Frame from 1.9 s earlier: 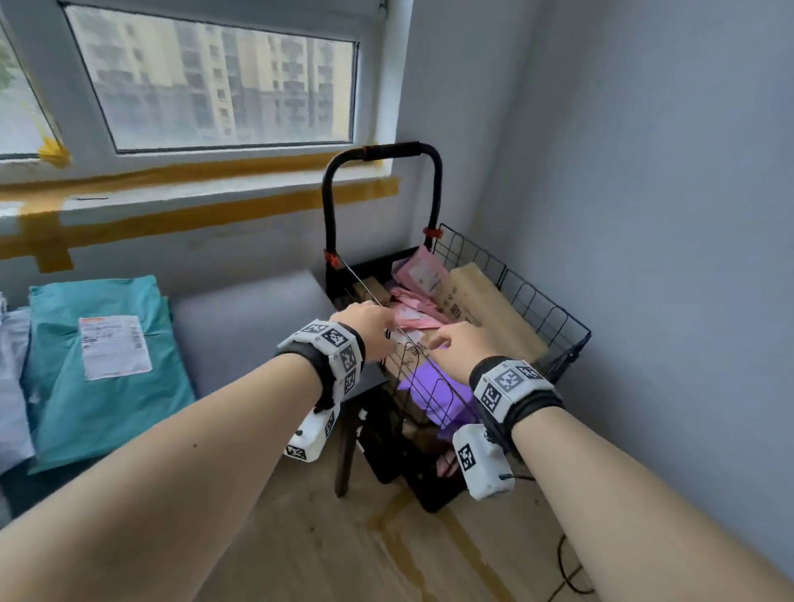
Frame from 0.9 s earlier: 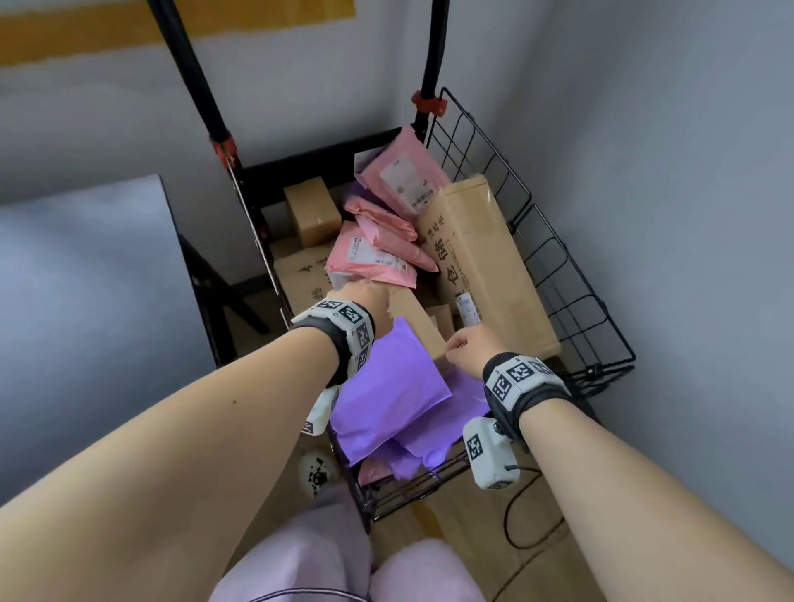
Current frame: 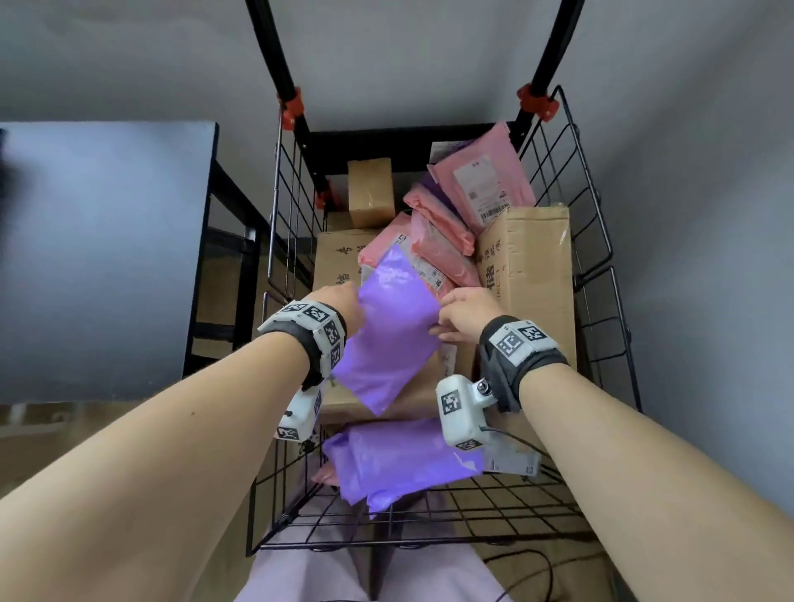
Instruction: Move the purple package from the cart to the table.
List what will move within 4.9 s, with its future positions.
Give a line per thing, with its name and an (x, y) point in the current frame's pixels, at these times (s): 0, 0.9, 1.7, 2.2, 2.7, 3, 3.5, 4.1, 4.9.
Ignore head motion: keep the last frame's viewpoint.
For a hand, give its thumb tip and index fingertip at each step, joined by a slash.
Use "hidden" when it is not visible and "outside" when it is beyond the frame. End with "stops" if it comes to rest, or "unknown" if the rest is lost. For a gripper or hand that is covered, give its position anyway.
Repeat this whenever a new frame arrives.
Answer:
purple mailer bag with white label: (388, 326) (377, 294) (388, 343) (385, 342) (359, 298) (348, 295) (351, 302) (301, 227) outside
purple mailer bag with white label: (407, 457) (407, 457) (404, 462) (403, 457) (387, 361) (387, 361) (380, 354) (399, 272) outside
left hand: (357, 309)/(352, 299) (340, 296)/(346, 298) (343, 329)/(349, 334) (338, 325)/(340, 330) (320, 301)/(324, 299) (321, 303)/(326, 301) (333, 323)/(337, 326) (255, 241)/(267, 243) outside
right hand: (447, 321)/(437, 309) (466, 335)/(451, 342) (457, 439)/(468, 441) (446, 434)/(453, 440) (416, 303)/(411, 304) (428, 345)/(451, 314) (395, 361)/(403, 352) (414, 274)/(433, 230) outside

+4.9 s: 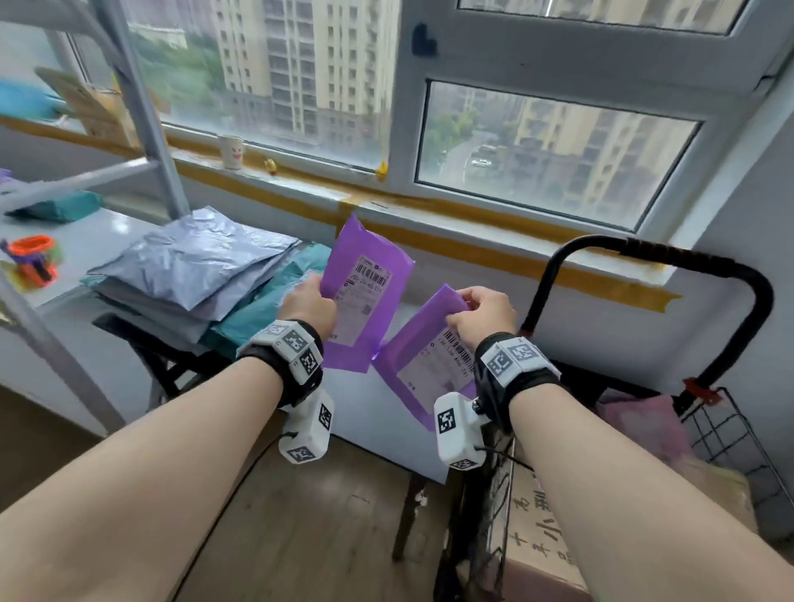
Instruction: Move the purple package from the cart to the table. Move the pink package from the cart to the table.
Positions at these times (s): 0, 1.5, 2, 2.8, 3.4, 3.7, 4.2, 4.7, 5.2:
purple mailer bag with white label: (361, 295) (183, 202) (190, 219) (182, 218) (183, 223) (185, 221) (177, 215) (177, 215) hidden
purple mailer bag with white label: (431, 360) (232, 222) (238, 238) (229, 240) (228, 246) (232, 244) (236, 234) (236, 234) hidden
left hand: (320, 303)/(332, 290) (162, 205)/(172, 211) (180, 222)/(185, 231) (197, 240)/(198, 215) (205, 257)/(217, 237) (208, 254)/(220, 234) (221, 218)/(226, 212) (323, 230)/(333, 228) (506, 388)/(512, 388)
right hand: (448, 318)/(443, 299) (251, 191)/(240, 189) (243, 234)/(274, 230) (216, 251)/(261, 248) (220, 265)/(257, 253) (227, 257)/(268, 250) (251, 227)/(273, 228) (326, 253)/(338, 251) (522, 419)/(522, 413)

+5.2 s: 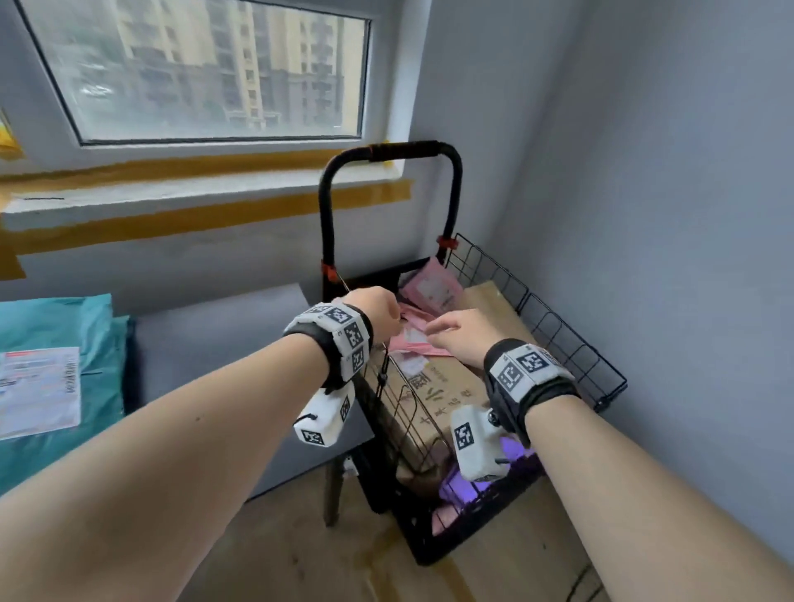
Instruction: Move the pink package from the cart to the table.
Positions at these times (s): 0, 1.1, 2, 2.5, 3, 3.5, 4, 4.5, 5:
salmon-pink mailer bag: (416, 339) (416, 339) (419, 338) (415, 339) (404, 348) (406, 353) (399, 366) (405, 342) (422, 291)
light pink mailer bag: (419, 319) (419, 319) (431, 320) (425, 317) (425, 318) (427, 313) (430, 314) (430, 312) (486, 263)
left hand: (402, 325)/(401, 321) (416, 322)/(408, 320) (414, 333)/(412, 338) (408, 334)/(407, 337) (382, 343)/(375, 343) (393, 346)/(390, 336) (414, 360)/(407, 351) (402, 326)/(396, 324) (402, 280)/(397, 279)
right hand: (430, 340)/(423, 335) (464, 330)/(458, 334) (441, 332)/(442, 341) (432, 321)/(433, 330) (438, 322)/(440, 335) (438, 314)/(437, 325) (444, 322)/(448, 319) (446, 309)/(444, 315) (497, 275)/(500, 278)

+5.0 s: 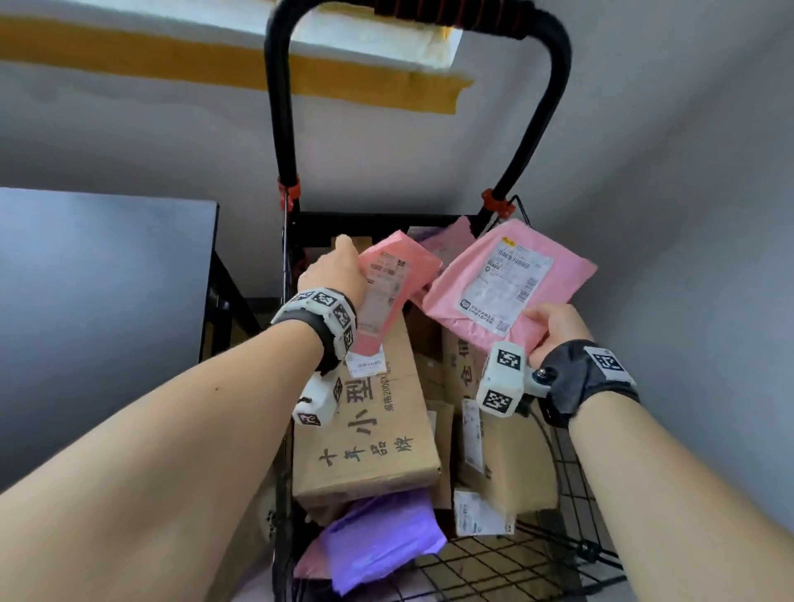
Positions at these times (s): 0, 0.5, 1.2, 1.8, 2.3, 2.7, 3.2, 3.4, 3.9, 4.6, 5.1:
salmon-pink mailer bag: (387, 285) (301, 365) hidden hidden hidden outside outside outside outside outside outside
light pink mailer bag: (506, 285) (470, 385) outside hidden outside outside outside outside outside outside outside
left hand: (351, 261)/(349, 255) (215, 316)/(234, 317) unknown
right hand: (518, 308)/(522, 315) (496, 398)/(502, 405) outside outside outside outside outside outside outside outside unknown

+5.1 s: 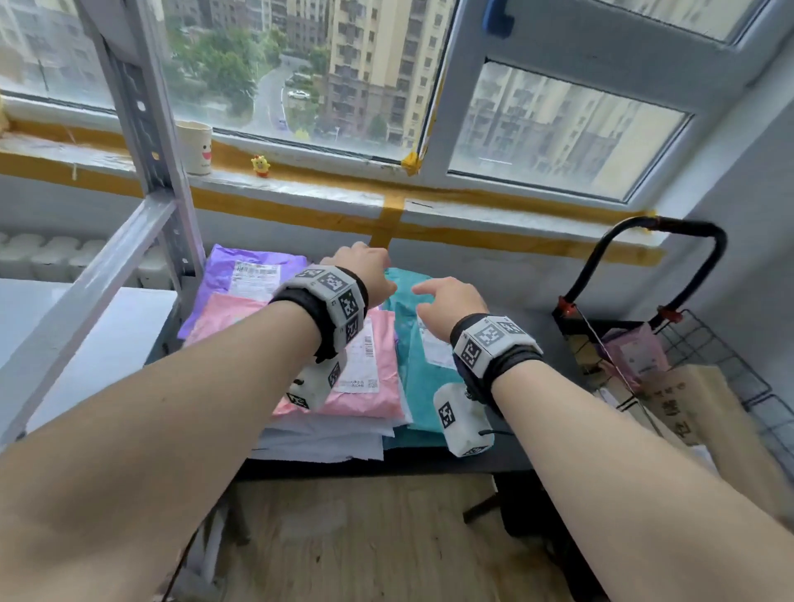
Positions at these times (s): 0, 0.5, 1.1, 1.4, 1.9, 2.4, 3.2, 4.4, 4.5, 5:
thick purple mailer bag: (655, 541) (655, 541) (655, 541) (655, 541) (655, 541) (655, 541) (677, 537) (681, 409) (683, 403) (703, 389)
left hand: (394, 280)/(388, 262) (593, 361)/(587, 342) outside/(775, 446) (771, 449)/(758, 440) (706, 430)/(696, 431) (665, 448)/(670, 454) (683, 463)/(685, 466) (710, 399)/(699, 401) (713, 393)/(702, 394) (726, 388)/(699, 359)
right hand: (425, 304)/(412, 287) (614, 388)/(596, 369) outside outside (760, 469)/(746, 469) (716, 495)/(716, 499) (727, 509)/(715, 513) (728, 422)/(719, 417) (734, 424)/(718, 415) (741, 375)/(746, 374)

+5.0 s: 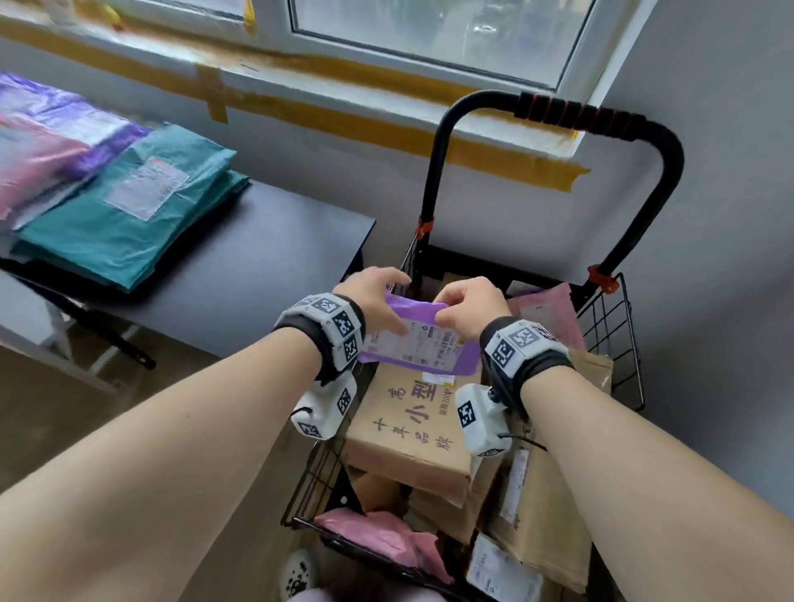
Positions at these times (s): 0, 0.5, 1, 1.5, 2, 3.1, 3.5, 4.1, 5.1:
thick purple mailer bag: (418, 335) (274, 253) (34, 201) (29, 144) (41, 61) outside outside outside hidden
left hand: (403, 328)/(407, 286) (232, 224)/(239, 236) outside/(8, 192) outside outside outside outside (88, 63)/(113, 54) (389, 368)/(407, 357)
right hand: (440, 320)/(429, 315) (298, 255)/(316, 246) (34, 228)/(54, 212) (68, 169)/(73, 157) (69, 66)/(81, 49) (35, 98)/(68, 84) (32, 68)/(51, 64) (107, 71)/(138, 65) (444, 418)/(444, 408)

